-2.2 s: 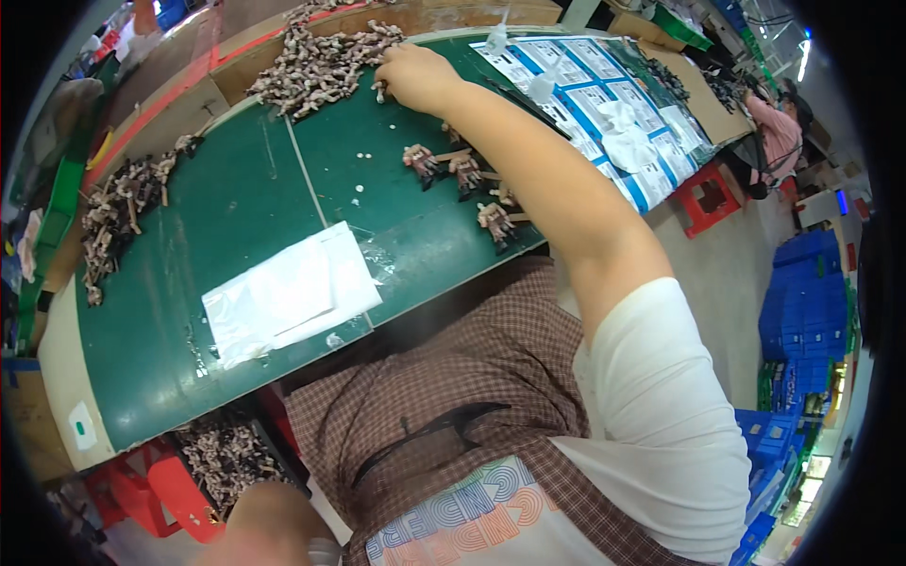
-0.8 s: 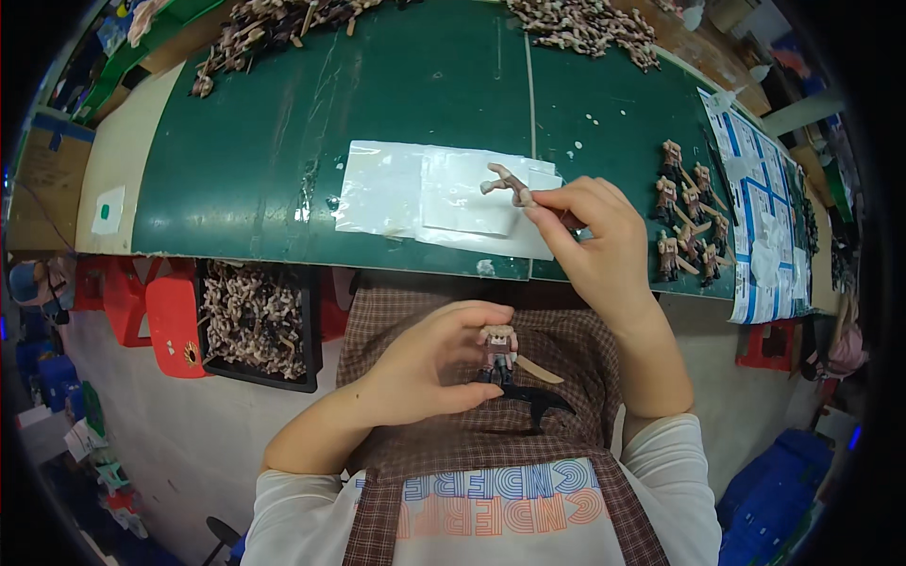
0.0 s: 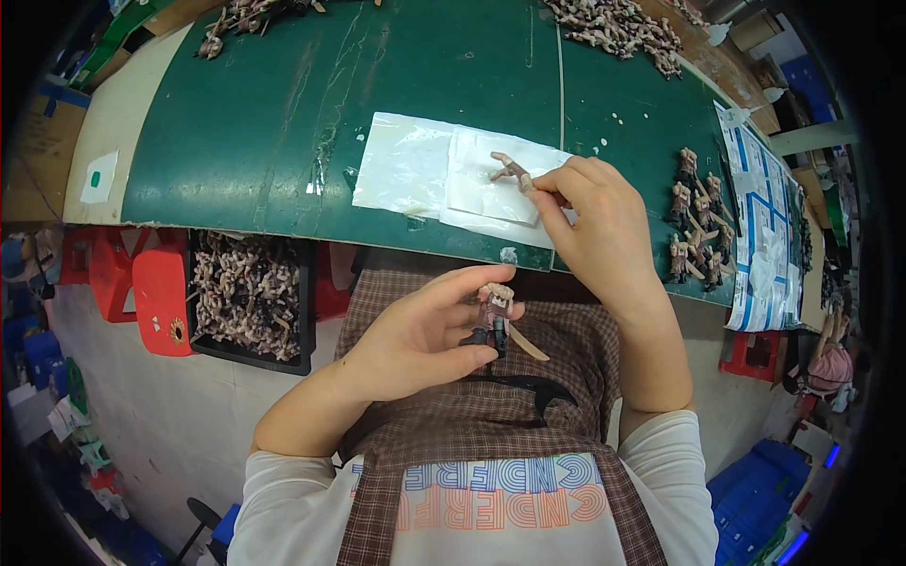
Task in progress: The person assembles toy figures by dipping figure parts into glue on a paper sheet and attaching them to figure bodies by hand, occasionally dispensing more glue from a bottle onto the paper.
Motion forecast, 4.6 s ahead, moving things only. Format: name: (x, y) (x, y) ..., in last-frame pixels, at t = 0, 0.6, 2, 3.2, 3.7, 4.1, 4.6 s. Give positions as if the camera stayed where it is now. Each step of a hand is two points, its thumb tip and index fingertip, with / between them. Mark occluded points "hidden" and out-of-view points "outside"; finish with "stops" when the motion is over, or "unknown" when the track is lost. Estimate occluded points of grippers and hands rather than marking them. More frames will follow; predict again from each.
toy figure body with sword: (495, 316) (495, 302) (513, 305) (513, 296) (391, 249) hidden hidden
toy figure body with sword: (678, 258) (678, 258) (678, 258) (678, 258) (678, 258) (678, 258) (656, 255)
toy figure arms part: (511, 171) (557, 159) (530, 346) (513, 295) (384, 255) hidden hidden
left hand: (491, 360)/(507, 269) (511, 342)/(511, 258) (508, 344)/(526, 279) (494, 294)/(509, 274) (380, 259)/(381, 251) (244, 230)/(230, 217) (548, 362)/(571, 313)
right hand: (543, 194)/(548, 190) (575, 192)/(574, 185) (558, 347)/(568, 335) (516, 324)/(531, 289) (486, 343)/(482, 293) (525, 344)/(526, 322) (635, 274)/(675, 259)

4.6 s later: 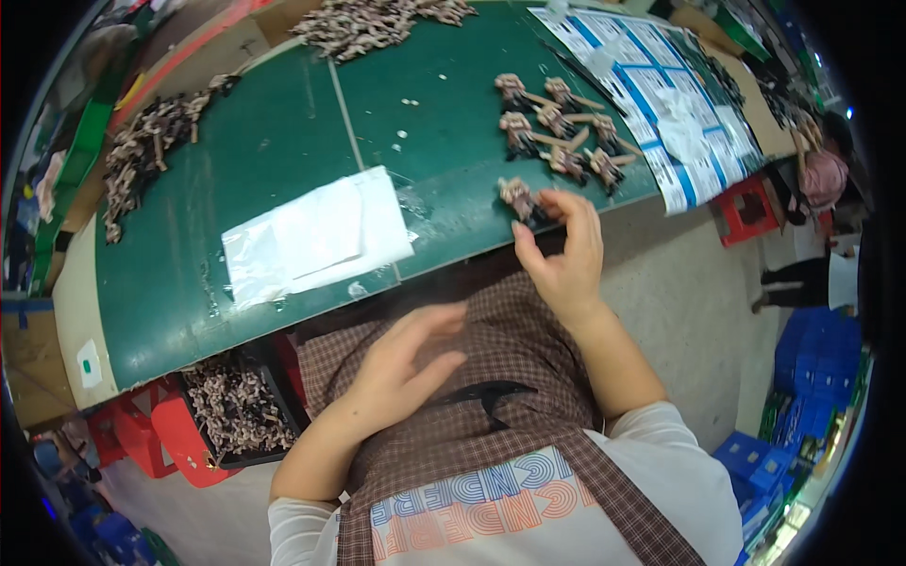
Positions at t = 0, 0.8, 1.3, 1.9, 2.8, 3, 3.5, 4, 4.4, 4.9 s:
toy figure body with sword: (521, 201) (391, 364) (409, 351) (407, 383) (432, 373) (426, 369) (411, 360) (403, 370) (372, 361) (379, 357)
toy figure arms part: hidden hidden hidden hidden (462, 154) (474, 167) (453, 176) (324, 217) (323, 224) (323, 213)
left hand: (460, 361)/(459, 306) (399, 389)/(393, 333) (417, 374)/(414, 321) (417, 400)/(409, 344) (446, 397)/(440, 339) (444, 394)/(436, 334) (432, 388)/(418, 323) (424, 400)/(408, 331) (398, 392)/(372, 319) (401, 389)/(378, 314)
right hand: (516, 231)/(546, 192) (466, 4)/outside (420, 50)/(430, 36) (441, 139)/(440, 133) (478, 152)/(467, 138) (481, 180)/(477, 153) (486, 196)/(471, 166) (356, 223)/(356, 213) (354, 227)/(355, 220) (353, 216)/(357, 210)

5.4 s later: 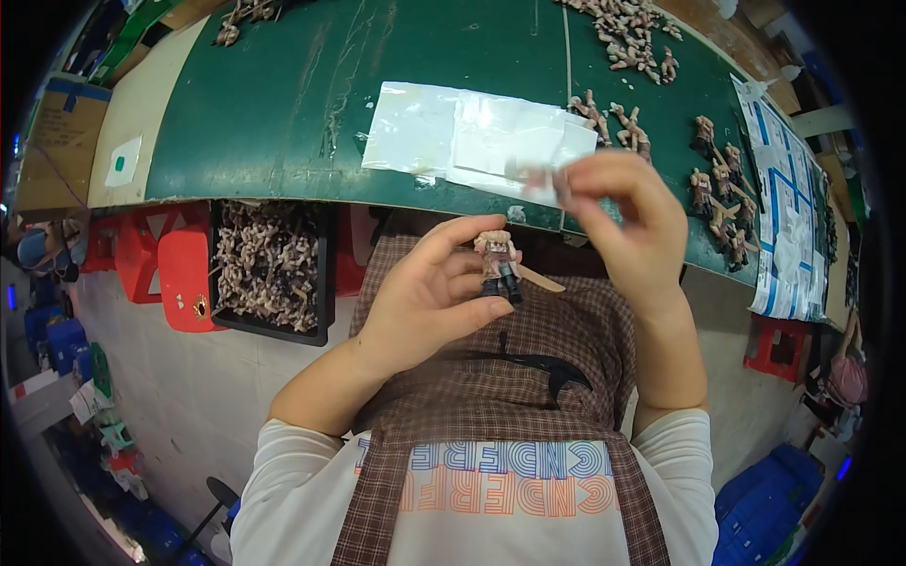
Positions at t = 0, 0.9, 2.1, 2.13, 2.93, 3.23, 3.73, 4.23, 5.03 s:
toy figure body with sword: (497, 265) (528, 296) (512, 282) (511, 283) hidden hidden hidden hidden hidden
toy figure body with sword: (701, 191) (701, 191) (701, 191) (701, 191) (701, 191) (701, 191) (693, 184) (575, 279) (508, 302)
toy figure arms part: (541, 177) (539, 322) (511, 274) (511, 275) hidden hidden hidden hidden hidden
toy figure arms part: (638, 140) (638, 140) (638, 140) (638, 140) (638, 140) (638, 140) (638, 140) (638, 140) (535, 132)
left hand: (500, 310)/(496, 218) (503, 345)/(533, 252) (492, 269)/(509, 242) (490, 270)/(507, 242) (255, 233)/(239, 227) (245, 243)/(226, 232) (468, 275)/(485, 246) (556, 300)/(560, 220) (511, 344)/(524, 269)
right hand: (571, 195)/(575, 178) (570, 328)/(572, 308) (530, 301)/(532, 269) (528, 300)/(531, 268) (517, 312)/(510, 290) (613, 247)/(622, 223) (677, 195)/(714, 165) (599, 265)/(640, 204) (563, 166)/(568, 154)

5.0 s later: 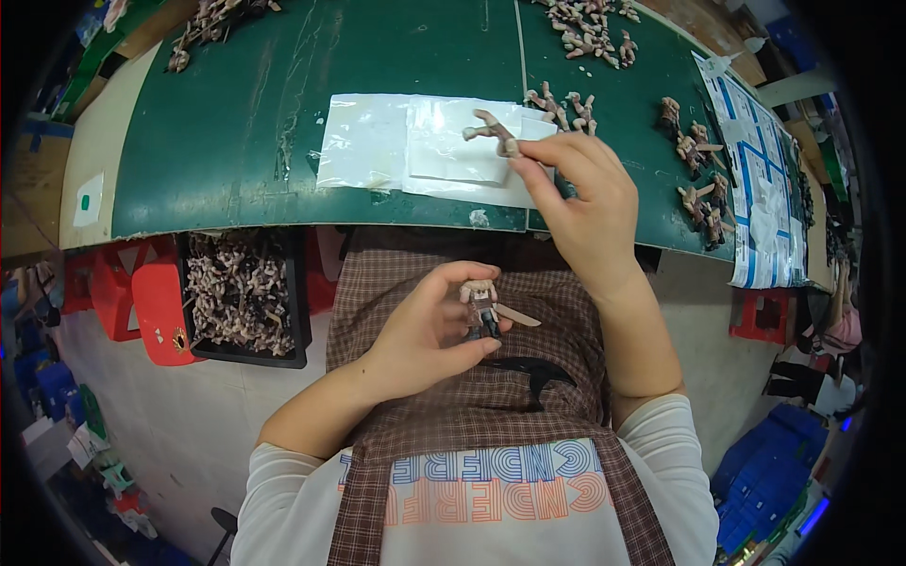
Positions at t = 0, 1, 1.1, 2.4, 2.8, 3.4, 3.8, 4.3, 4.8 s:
toy figure body with sword: (481, 308) (479, 309) (480, 309) (485, 292) (483, 310) (474, 291) (477, 305) (307, 280) hidden
toy figure arms part: (494, 132) (474, 122) (473, 122) (504, 308) (492, 329) (466, 275) (479, 282) (306, 273) hidden
left hand: (489, 350)/(495, 273) (484, 347)/(491, 266) (484, 347)/(491, 266) (493, 343)/(481, 234) (463, 323)/(475, 258) (446, 272)/(467, 238) (467, 278)/(487, 258) (284, 262)/(298, 247) (255, 286)/(221, 277)
right hand: (526, 163)/(530, 151) (500, 148)/(511, 148) (503, 146)/(514, 147) (529, 309)/(536, 295) (526, 334)/(525, 319) (483, 312)/(481, 268) (496, 302)/(494, 268) (482, 314)/(466, 273) (663, 199)/(686, 173)

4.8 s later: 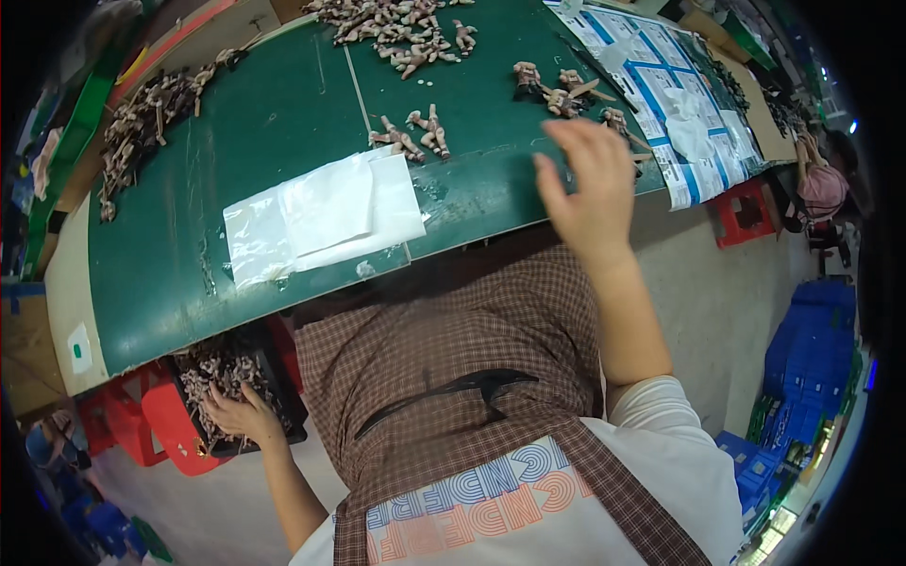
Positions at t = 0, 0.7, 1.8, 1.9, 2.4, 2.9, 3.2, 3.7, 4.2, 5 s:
toy figure body with sword: hidden (431, 307) (405, 353) (407, 354) (415, 349) (384, 323) (371, 315) (388, 320) (390, 341) (382, 325)
toy figure arms part: (432, 132) (432, 132) (323, 184) (335, 184) (328, 187) (353, 172) (398, 319) (409, 339) (415, 360) (370, 323)
left hand: (242, 382)/(211, 384) (411, 305)/(426, 258) (419, 385)/(402, 310) (420, 391)/(402, 313) (420, 386)/(410, 309) (394, 355)/(368, 283) (390, 354)/(356, 276) (411, 372)/(367, 280) (378, 380)/(372, 308) (354, 324)/(366, 283)
right hand: (547, 162)/(555, 125) (450, 279)/(451, 216) (354, 191)/(358, 183) (364, 192)/(369, 183) (359, 193)/(361, 184) (378, 190)/(385, 177) (426, 296)/(421, 289) (439, 326)/(431, 317) (445, 345)/(435, 337) (411, 337)/(381, 313)

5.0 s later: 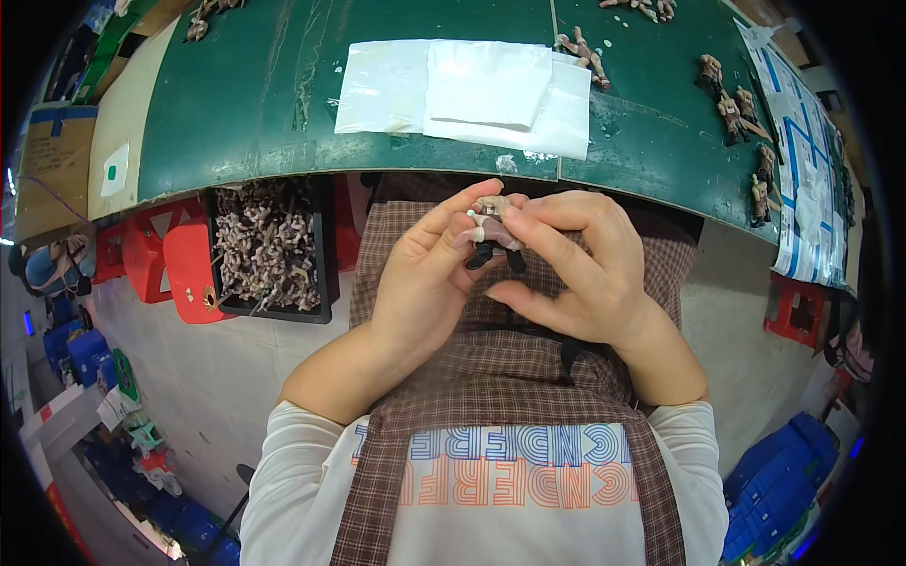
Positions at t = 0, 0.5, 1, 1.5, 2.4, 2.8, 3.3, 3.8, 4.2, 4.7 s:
toy figure body with sword: (493, 235) (510, 257) (242, 213) hidden hidden hidden hidden hidden hidden hidden
toy figure body with sword: (759, 200) (759, 200) (759, 200) (759, 200) (537, 232) (520, 261) (531, 282) (523, 278) (533, 283) (541, 285)
toy figure arms part: (488, 226) (500, 249) (239, 206) hidden hidden hidden hidden hidden hidden hidden
toy figure arms part: (585, 55) (585, 55) (585, 55) (585, 55) (585, 55) (609, 51) (508, 64) (482, 69) stops
left hand: (468, 219)/(492, 183) (483, 244)/(509, 230) (247, 212)/(230, 207) (240, 219)/(220, 217) (541, 251)/(547, 197) (526, 302)/(517, 208) (516, 329)/(539, 230) (509, 320)/(527, 228) (513, 330)/(537, 234) (518, 331)/(544, 240)
right hand: (520, 262)/(512, 221) (520, 272)/(514, 234) (516, 258)/(508, 238) (559, 249)/(559, 233) (595, 241)/(622, 197) (626, 74)/(635, 79) (550, 103)/(554, 93) (526, 93)/(533, 91) stops

